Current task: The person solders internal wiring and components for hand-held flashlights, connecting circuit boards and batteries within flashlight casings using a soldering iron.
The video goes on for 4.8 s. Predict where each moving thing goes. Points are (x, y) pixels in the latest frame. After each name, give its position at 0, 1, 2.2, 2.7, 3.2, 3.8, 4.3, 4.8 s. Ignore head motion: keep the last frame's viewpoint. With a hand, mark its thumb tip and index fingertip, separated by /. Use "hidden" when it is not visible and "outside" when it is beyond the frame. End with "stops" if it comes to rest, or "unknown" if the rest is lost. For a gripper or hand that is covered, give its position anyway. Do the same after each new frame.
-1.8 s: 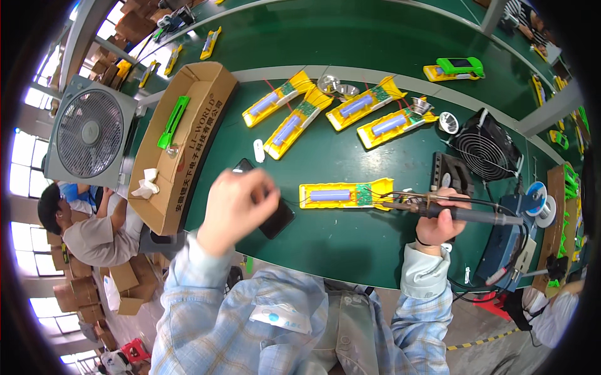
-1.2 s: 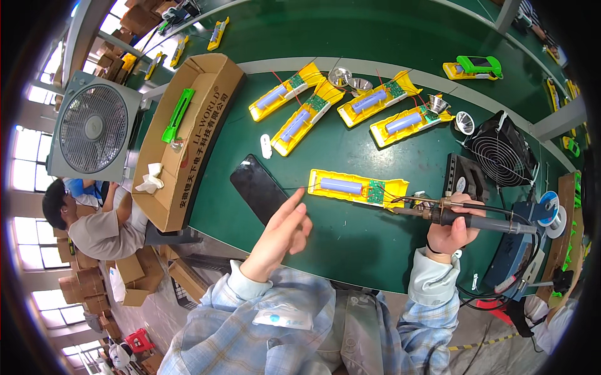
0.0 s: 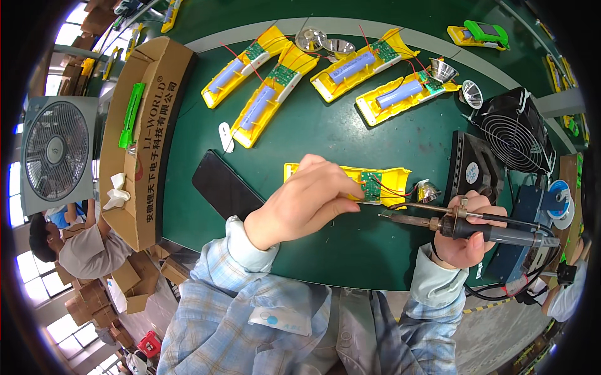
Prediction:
soldering iron with solder feeder: (470, 230) (455, 230) (451, 227) (451, 230) (453, 232) (460, 226) (465, 220) (463, 219)
right hand: (477, 240)/(474, 219) (459, 246)/(464, 222) (453, 243)/(458, 224) (456, 242)/(459, 225) (459, 246)/(463, 229) (467, 235)/(471, 219) (473, 229)/(476, 207) (470, 229)/(471, 206)

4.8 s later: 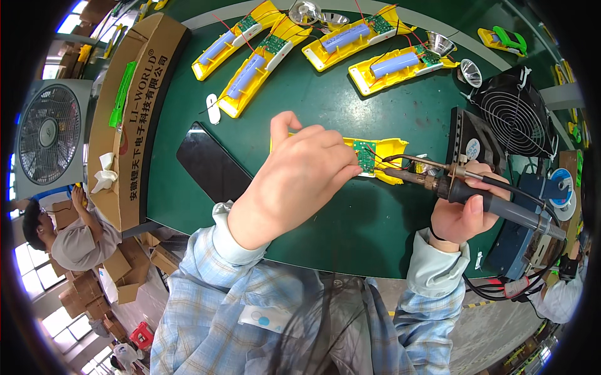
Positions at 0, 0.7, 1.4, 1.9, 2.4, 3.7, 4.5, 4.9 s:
soldering iron with solder feeder: (467, 194) (458, 194) (456, 194) (459, 189) (458, 199) (490, 197) (493, 182) (495, 193)
green flashlight casing with solar panel: (122, 95) (122, 95) (122, 95) (122, 95) (122, 95) (122, 95) (113, 63) (204, 74)
yellow flashlight casing with battery and wires: (351, 154) (354, 153) (354, 153) (354, 152) (353, 152) (330, 196) stops
left hand: (352, 170)/(345, 170) (350, 167)/(341, 169) (350, 168)/(344, 170) (350, 168)/(346, 169) (349, 169)/(346, 170) (310, 207)/(313, 159) (110, 95)/(97, 81) (153, 141)/(121, 70)
right hand: (476, 205)/(474, 181) (460, 200)/(468, 178) (460, 202)/(461, 180) (459, 192)/(466, 171) (462, 205)/(468, 182) (501, 206)/(492, 185) (489, 181)/(483, 165) (495, 193)/(491, 177)

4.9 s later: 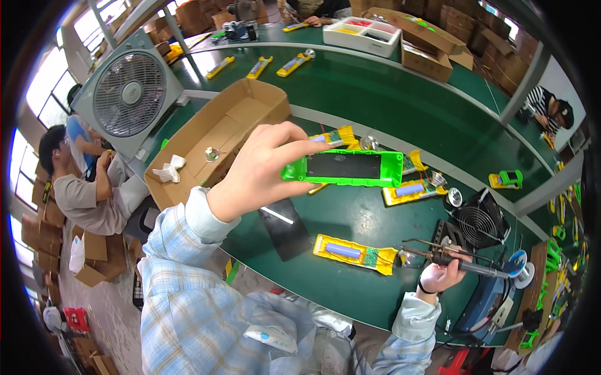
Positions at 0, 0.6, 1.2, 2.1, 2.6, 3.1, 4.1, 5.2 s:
soldering iron with solder feeder: (455, 262) (456, 264) (455, 262) (456, 267) (456, 266) (453, 264) (442, 255) (426, 252)
green flashlight casing with solar panel: (344, 168) (376, 197) (361, 208) (376, 226) (368, 224) (368, 224) (367, 234) (361, 240)
yellow flashlight casing with battery and wires: (355, 254) (355, 254) (355, 254) (355, 254) (368, 261) (358, 275) stops
left hand: (306, 181)/(323, 145) (361, 218)/(367, 191) (368, 198)/(379, 202) (353, 236)/(376, 226) (386, 257)/(387, 248) (378, 247)/(380, 241) (370, 250)/(374, 246) (359, 254)/(361, 249)
right hand: (455, 261)/(454, 254) (458, 263)/(456, 255) (459, 262)/(456, 253) (466, 269)/(462, 259) (469, 268)/(461, 260) (464, 265)/(457, 259) (448, 253)/(446, 250) (429, 253)/(431, 247)

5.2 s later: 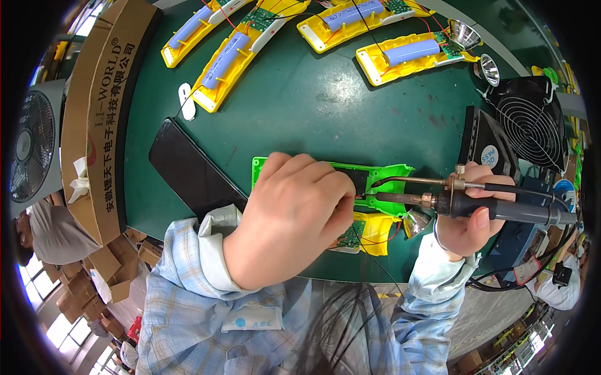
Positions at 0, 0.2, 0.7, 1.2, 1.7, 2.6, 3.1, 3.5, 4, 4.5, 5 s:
soldering iron with solder feeder: (473, 206) (474, 210) (482, 214) (472, 227) (465, 223) (473, 223) (466, 220) stops
green flashlight casing with solar panel: (336, 182) (337, 186) (338, 191) (335, 193) stops
left hand: (338, 203)/(340, 197) (335, 208)/(337, 202) (339, 209)/(343, 203) (340, 209)/(340, 203) (339, 209)/(337, 204) (337, 212)/(336, 205) (344, 202)/(340, 200) (343, 203)/(338, 198) (344, 204)/(338, 197) (344, 205)/(341, 199) (336, 212)/(337, 209)
right hand: (484, 222)/(478, 188) (487, 227)/(481, 191) (494, 233)/(487, 197) (465, 249)/(465, 211) (444, 241)/(455, 205) (460, 240)/(464, 206) (452, 239)/(456, 205) (451, 235)/(455, 204) (465, 237)/(462, 205) stops

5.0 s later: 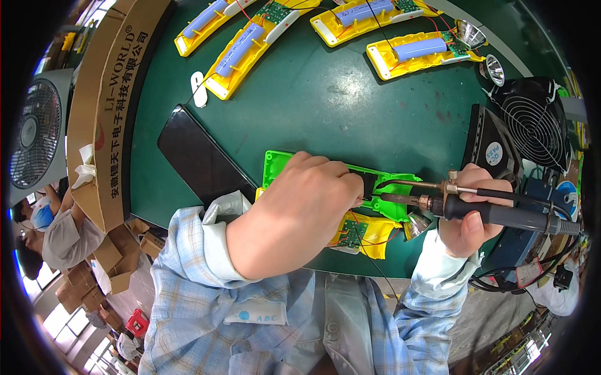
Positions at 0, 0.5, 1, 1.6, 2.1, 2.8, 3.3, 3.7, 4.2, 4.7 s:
left hand: (346, 202)/(347, 199) (350, 218)/(353, 204) (354, 214)/(355, 200) (350, 205)/(355, 201) stops

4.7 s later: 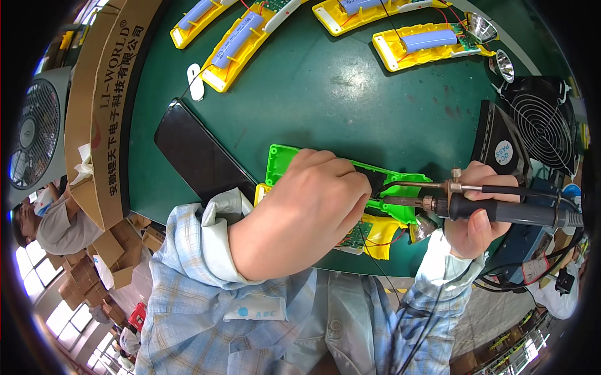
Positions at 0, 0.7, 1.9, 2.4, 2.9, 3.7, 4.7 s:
soldering iron with solder feeder: (479, 208) (477, 213) (484, 217) (496, 216) (497, 206) (499, 209) (464, 216)
green flashlight casing with solar panel: (348, 181) (349, 182) (348, 181) (387, 190) (387, 190) (387, 190) (355, 197)
yellow flashlight casing with battery and wires: (352, 235) (352, 235) (352, 235) (352, 235) (350, 233) (331, 235) (331, 235)
left hand: (354, 202)/(356, 197) (351, 204)/(356, 197) (350, 201)/(354, 196) (366, 218)/(372, 212) (344, 255)/(358, 250) (303, 210)/(303, 202) (300, 199)/(299, 193)
right hand: (475, 227)/(477, 192) (461, 227)/(475, 194) (483, 240)/(483, 199) (494, 229)/(493, 192) (497, 214)/(494, 185) (500, 220)/(496, 192) (466, 243)/(463, 201)

